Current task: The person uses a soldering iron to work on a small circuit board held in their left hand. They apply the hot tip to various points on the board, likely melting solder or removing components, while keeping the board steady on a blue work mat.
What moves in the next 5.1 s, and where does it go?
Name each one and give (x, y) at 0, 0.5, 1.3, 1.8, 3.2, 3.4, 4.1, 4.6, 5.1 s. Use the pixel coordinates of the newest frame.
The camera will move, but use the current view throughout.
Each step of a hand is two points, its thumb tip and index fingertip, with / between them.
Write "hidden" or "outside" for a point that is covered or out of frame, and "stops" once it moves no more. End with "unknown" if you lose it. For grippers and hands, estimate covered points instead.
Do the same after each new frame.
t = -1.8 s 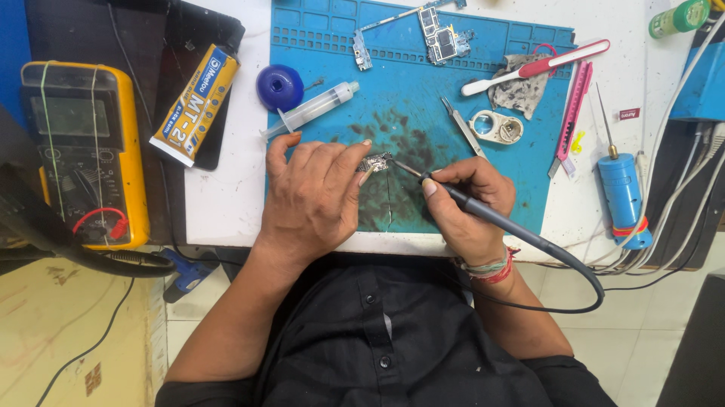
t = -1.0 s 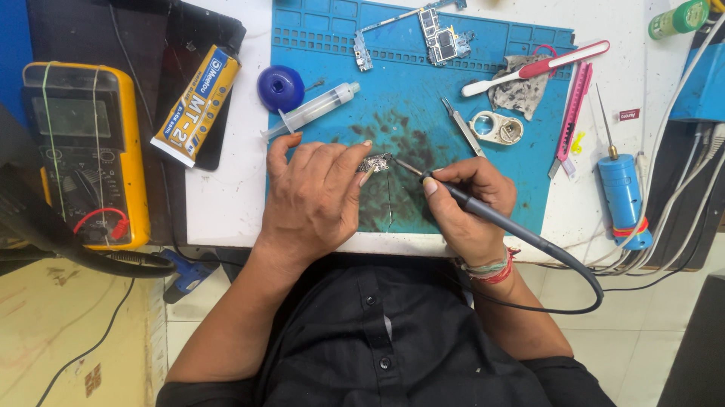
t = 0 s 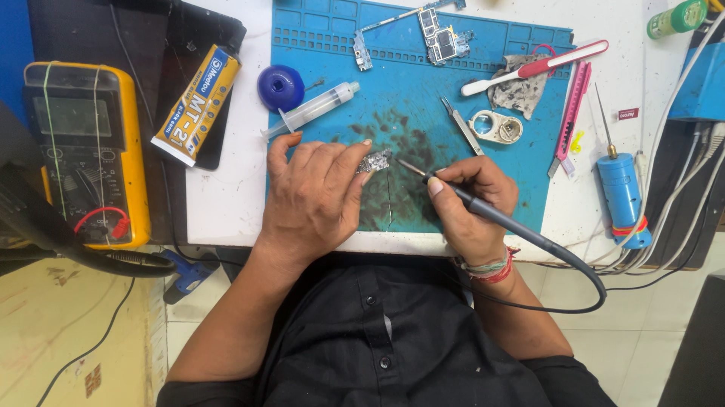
gray corded soldering iron: (481, 208) (476, 206) (461, 208) (461, 209) (465, 201) (464, 201) (464, 201) (465, 198) (485, 189)
left hand: (364, 176)/(366, 142) (366, 184)/(363, 148) (366, 188)/(363, 160) (366, 187)/(363, 160) (366, 189)/(364, 157) (360, 180)/(362, 148) (362, 170)/(361, 146) (364, 193)/(354, 184) (371, 202)/(393, 170)
right hand: (437, 179)/(444, 178) (432, 176)/(441, 173) (417, 183)/(424, 174) (417, 183)/(426, 175) (424, 175)/(433, 165) (424, 175)/(431, 164) (422, 174)/(429, 163) (424, 173)/(431, 159) (455, 162)/(471, 134)

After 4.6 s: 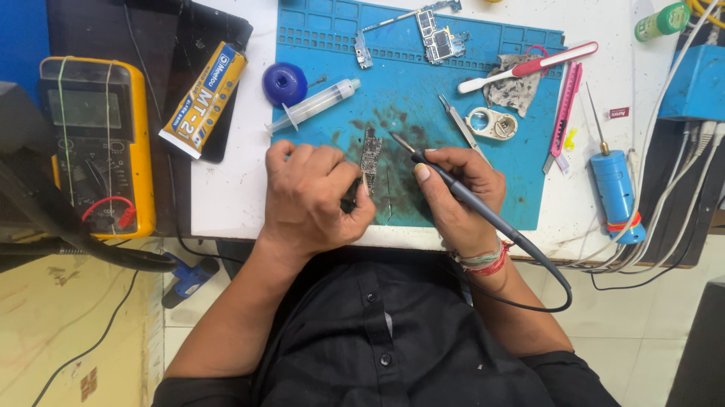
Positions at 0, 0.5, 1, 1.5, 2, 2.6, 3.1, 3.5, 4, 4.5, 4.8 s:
small dark circuit board: (369, 162) (379, 163) (373, 128) (384, 128) (392, 138) (391, 138) (391, 138) (389, 138) (352, 141) (392, 139) (424, 138)
gray corded soldering iron: (462, 193) (482, 184) (473, 188) (450, 205) (440, 218) (436, 216) (436, 216) (434, 216) (425, 225) (454, 228) (463, 222)
left hand: (363, 187)/(353, 178) (370, 197)/(391, 164) (364, 172)/(350, 146) (361, 173)/(352, 136) (359, 171)/(350, 152) (360, 171)/(349, 160) (360, 171)/(348, 160) (359, 171)/(347, 160) (325, 179)/(316, 161) (353, 178)/(351, 161) (382, 168)/(374, 152)
right hand: (422, 168)/(429, 155) (453, 157)/(468, 130) (456, 160)/(457, 127) (411, 181)/(417, 169) (400, 193)/(408, 182) (396, 192)/(404, 180) (396, 192)/(404, 181) (395, 191)/(403, 180) (375, 198)/(379, 183) (418, 203)/(425, 190) (420, 193)/(429, 180)

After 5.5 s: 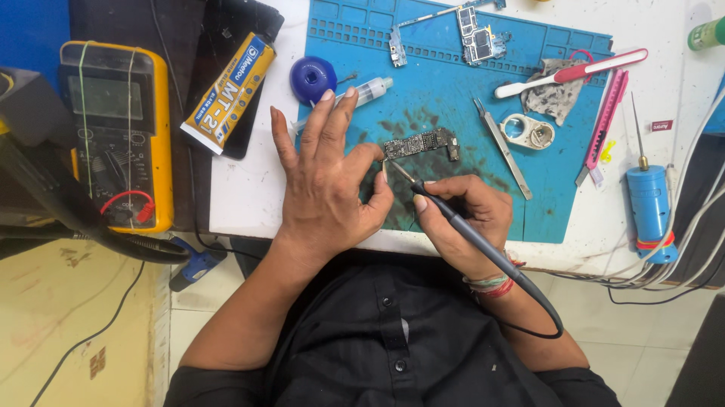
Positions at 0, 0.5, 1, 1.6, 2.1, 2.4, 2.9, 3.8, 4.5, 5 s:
small dark circuit board: (419, 144) (423, 143) (422, 144) (404, 183) stops
gray corded soldering iron: (459, 224) (462, 223) (479, 225) (462, 236) (477, 222) (473, 222) stops
left hand: (383, 175)/(370, 164) (387, 174)/(374, 165) (387, 176)/(374, 166) (386, 169)/(383, 151) (398, 190)/(382, 158) stops
right hand: (421, 198)/(431, 187) (424, 198)/(433, 188) (441, 191)/(446, 177) (430, 201)/(448, 173) (441, 197)/(449, 185) (435, 196)/(443, 186) stops

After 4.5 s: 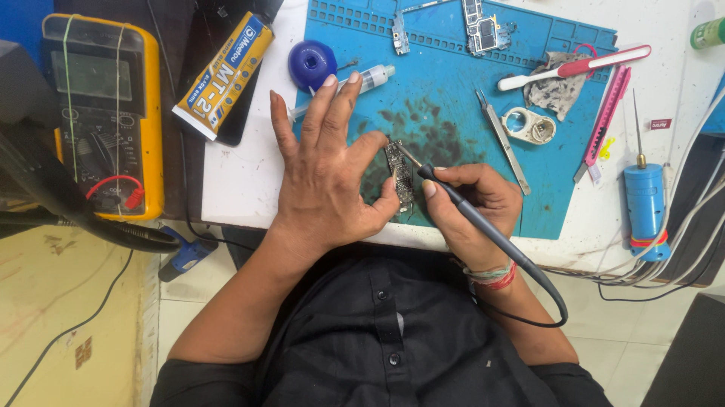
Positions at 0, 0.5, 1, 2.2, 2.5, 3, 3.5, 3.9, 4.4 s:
gray corded soldering iron: (469, 213) (466, 213) (469, 212) (476, 213) (477, 214) (477, 214) (475, 211) (478, 210) (483, 207)
right hand: (431, 185)/(439, 173) (430, 186)/(437, 174) (432, 184)/(440, 175) (438, 183)/(447, 175) (439, 183)/(446, 175) (440, 181)/(447, 175) (438, 181)/(446, 173) (443, 178)/(450, 172) (451, 176)/(460, 168)

